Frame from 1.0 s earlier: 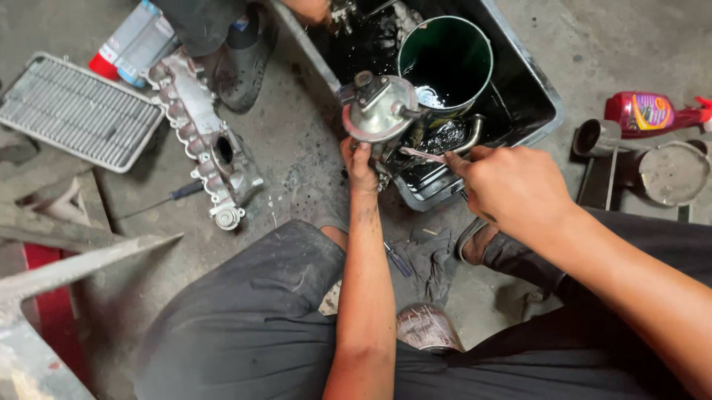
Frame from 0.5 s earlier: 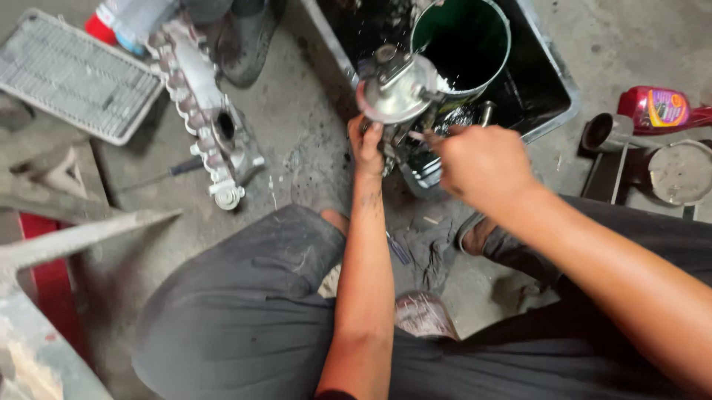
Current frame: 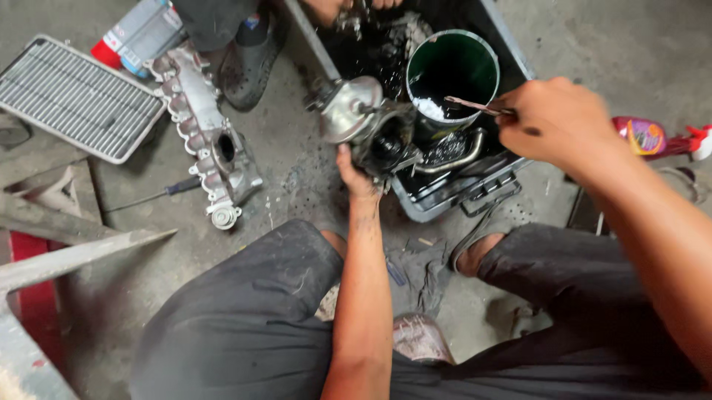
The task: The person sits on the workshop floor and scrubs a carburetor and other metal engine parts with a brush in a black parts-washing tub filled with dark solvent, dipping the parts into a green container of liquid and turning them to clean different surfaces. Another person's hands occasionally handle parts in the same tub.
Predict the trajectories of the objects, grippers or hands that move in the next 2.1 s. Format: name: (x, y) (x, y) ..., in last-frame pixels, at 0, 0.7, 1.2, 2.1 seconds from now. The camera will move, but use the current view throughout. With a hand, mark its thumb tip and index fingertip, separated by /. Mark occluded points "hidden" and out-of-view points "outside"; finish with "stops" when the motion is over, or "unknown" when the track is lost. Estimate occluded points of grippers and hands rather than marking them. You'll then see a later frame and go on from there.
metal carburetor with round silver cap: (369, 126) (396, 120) (384, 116) (407, 123)
pink toothbrush: (478, 107) (438, 76) (434, 143) (433, 143)
left hand: (341, 145)/(354, 119) (390, 145)/(387, 119) (381, 132)/(384, 108) (415, 147)/(397, 112)
right hand: (510, 129)/(495, 115) (446, 94)/(444, 79) (461, 174)/(443, 143) (456, 174)/(442, 146)

